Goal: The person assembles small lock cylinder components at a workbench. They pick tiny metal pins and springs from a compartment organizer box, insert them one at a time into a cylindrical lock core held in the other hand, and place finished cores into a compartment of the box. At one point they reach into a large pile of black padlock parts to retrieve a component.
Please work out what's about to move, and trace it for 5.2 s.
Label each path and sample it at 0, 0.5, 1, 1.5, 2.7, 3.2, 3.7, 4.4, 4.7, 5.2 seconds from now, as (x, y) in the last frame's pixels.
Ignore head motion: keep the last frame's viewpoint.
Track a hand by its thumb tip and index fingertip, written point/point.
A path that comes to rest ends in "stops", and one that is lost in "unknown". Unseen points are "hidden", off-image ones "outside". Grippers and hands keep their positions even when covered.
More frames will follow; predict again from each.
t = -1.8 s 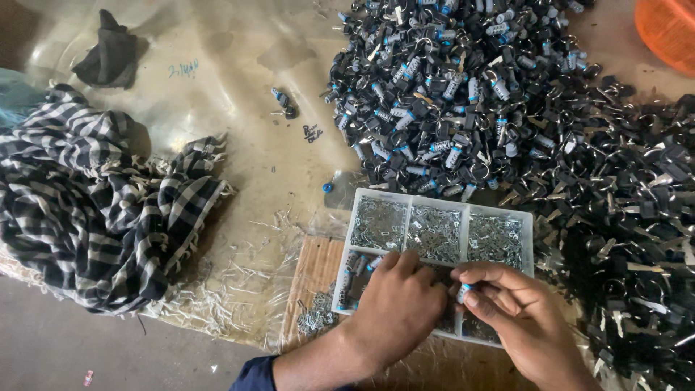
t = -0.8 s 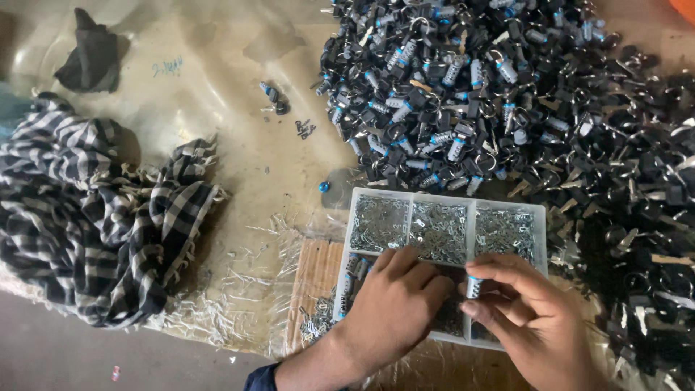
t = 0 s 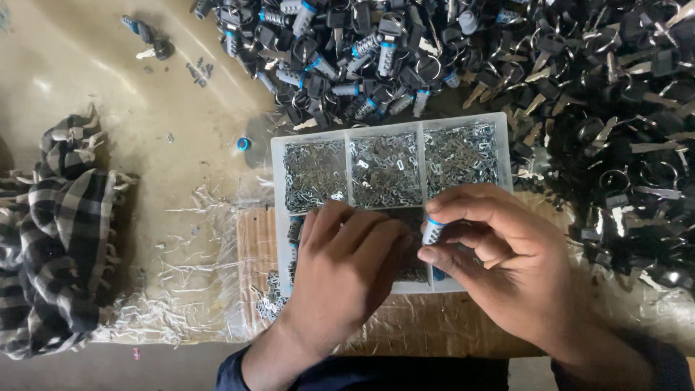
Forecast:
grey lock core with blue cap: (432, 231) (437, 226) (427, 241) (424, 250) (430, 228) (427, 253) (437, 220) (425, 245) (442, 229) (485, 188)
left hand: (405, 250)/(401, 230) (410, 253)/(413, 233) (408, 255)/(405, 240) (409, 248)/(396, 242) (399, 242)/(387, 236) (407, 252)/(387, 250) (404, 252)/(406, 242) (407, 256)/(400, 249) (395, 258)/(405, 241) (404, 241)/(396, 242)
right hand: (436, 255)/(437, 217) (429, 245)/(435, 198) (435, 261)/(433, 230) (429, 269)/(427, 236) (434, 252)/(433, 207) (426, 266)/(432, 234) (438, 245)/(445, 200) (435, 259)/(431, 230) (452, 250)/(451, 215) (480, 208)/(489, 171)

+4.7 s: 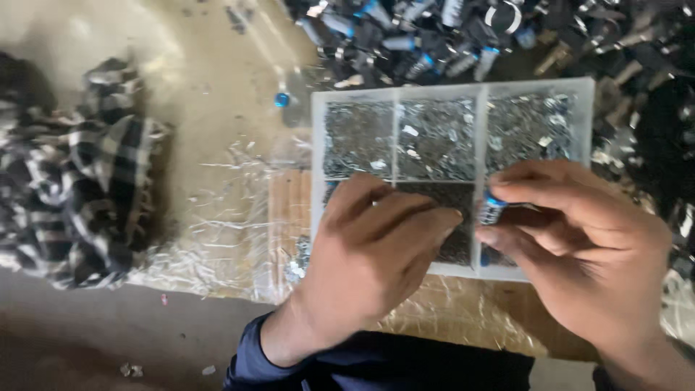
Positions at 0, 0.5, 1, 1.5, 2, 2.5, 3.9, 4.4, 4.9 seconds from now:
grey lock core with blue cap: (491, 211) (531, 174) (486, 213) (483, 217) (487, 217) (479, 233) (473, 229) (478, 236) (494, 205)
left hand: (437, 236)/(452, 219) (443, 220)/(434, 221) (441, 232)/(438, 218) (449, 223)/(449, 204) (451, 234)/(448, 217) (451, 239)/(447, 224) (454, 241)/(442, 231) (452, 240)/(420, 229) (446, 222)/(459, 206)
right hand: (498, 235)/(505, 196) (522, 194)/(538, 156) (491, 234)/(501, 192) (488, 237)/(497, 199) (488, 235)/(503, 194) (483, 248)/(495, 218) (480, 238)/(486, 208) (473, 255)/(487, 220) (492, 227)/(509, 178)

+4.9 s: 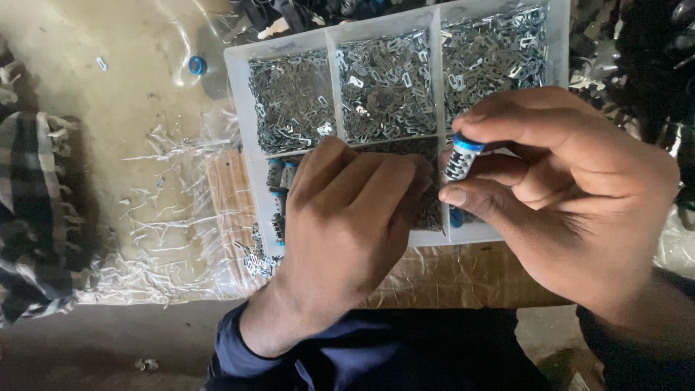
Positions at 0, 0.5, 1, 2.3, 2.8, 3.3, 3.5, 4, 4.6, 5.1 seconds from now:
grey lock core with blue cap: (462, 160) (454, 197) (453, 208) (454, 182) (437, 184) (600, 325) (515, 330) (431, 358) (447, 356) (643, 359)
pair of black-headed keys on a ring: hidden hidden hidden hidden hidden hidden hidden (687, 5) (621, 25) (545, 349)
left hand: (412, 186)/(422, 166) (418, 207)/(395, 168) (421, 214)/(394, 190) (421, 191)/(391, 152) (395, 222)/(351, 208) (446, 265)/(465, 248) (587, 117)/(610, 93) (603, 27)/(647, 7) (669, 72)/(645, 60) (479, 350)/(490, 343)
right hand: (462, 185)/(475, 125) (449, 212)/(470, 168) (439, 221)/(467, 186) (455, 208)/(472, 163) (445, 203)/(459, 168) (563, 338)/(615, 305) (505, 348)/(536, 317) (431, 375)/(437, 348) (445, 373)/(462, 346) (609, 378)/(667, 349)

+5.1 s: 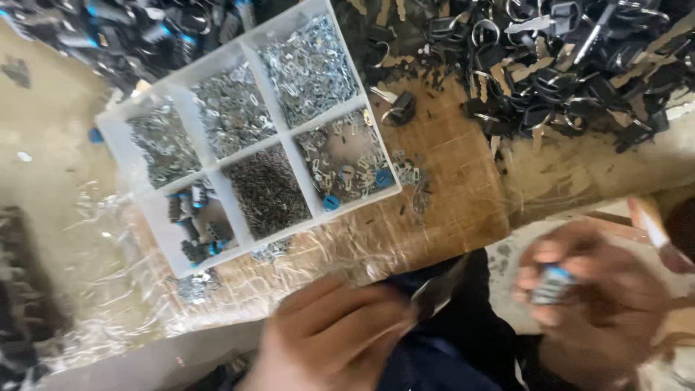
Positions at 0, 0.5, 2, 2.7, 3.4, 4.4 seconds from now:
grey lock core with blue cap: (552, 285) (527, 256) (413, 324) (356, 358) (382, 327) (422, 322)
pair of black-headed keys on a ring: (432, 295) (454, 221) stops
left hand: (398, 316)/(397, 306) (357, 292)/(362, 277) (337, 318)/(332, 309) (325, 360)/(307, 335) (276, 326)/(269, 317) (312, 280)/(306, 259)
right hand: (533, 312)/(565, 269) (516, 287)/(545, 230) (413, 358)/(413, 306) (371, 373)/(351, 336) (390, 348)/(379, 305) (431, 341)/(421, 299)

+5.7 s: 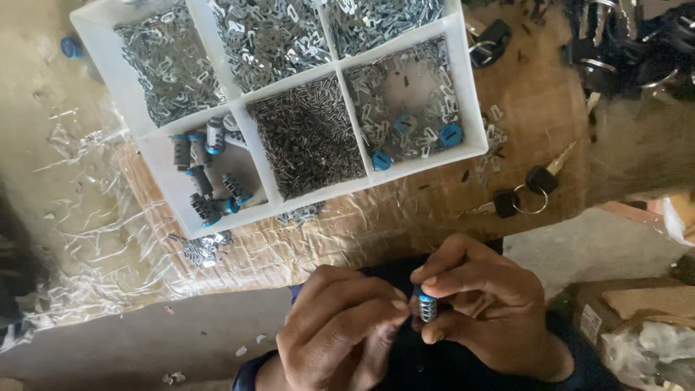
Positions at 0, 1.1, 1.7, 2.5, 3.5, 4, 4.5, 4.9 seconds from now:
grey lock core with blue cap: (428, 306) (494, 311) (401, 324) (434, 323) (410, 302) (419, 309) (409, 302) (493, 304)
left hand: (403, 305)/(399, 298) (419, 273)/(429, 249) (378, 339)/(389, 333) (361, 259)/(333, 216) (390, 300)/(377, 297) (409, 306)/(398, 307) (403, 325)/(411, 312) (460, 253)/(470, 198)
right hand: (433, 336)/(432, 289) (491, 336)/(499, 295) (412, 335)/(393, 302) (431, 333)/(431, 288) (415, 327)/(414, 280) (421, 337)/(425, 293) (414, 332)/(413, 294) (489, 337)/(500, 289)

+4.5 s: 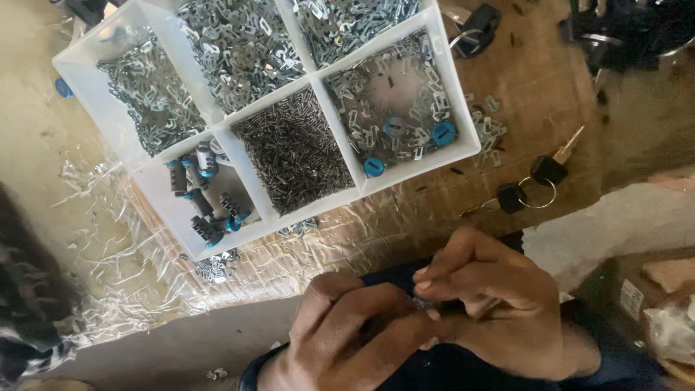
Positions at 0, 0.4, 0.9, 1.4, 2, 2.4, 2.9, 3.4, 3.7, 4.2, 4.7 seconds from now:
grey lock core with blue cap: (421, 303) (511, 300) (531, 321) (522, 310) (461, 317) (442, 301) (397, 335) (459, 316) (445, 325) (412, 308) (428, 308)
left hand: (415, 329)/(419, 318) (470, 250)/(473, 195) (464, 252)/(449, 187) (461, 232)/(452, 189) (370, 279)/(369, 269) (426, 311)/(420, 314) (388, 356)/(382, 354) (357, 263)/(330, 232) (361, 281)/(347, 264) (338, 315)/(332, 317) (311, 309)/(314, 306)
right hand: (429, 333)/(424, 295) (508, 333)/(516, 284) (528, 345)/(537, 299) (522, 338)/(526, 296) (462, 349)/(466, 294) (451, 325)/(446, 283) (412, 359)/(390, 319) (461, 344)/(457, 288) (450, 348)/(441, 294) (418, 334)/(409, 279) (430, 338)/(426, 282)

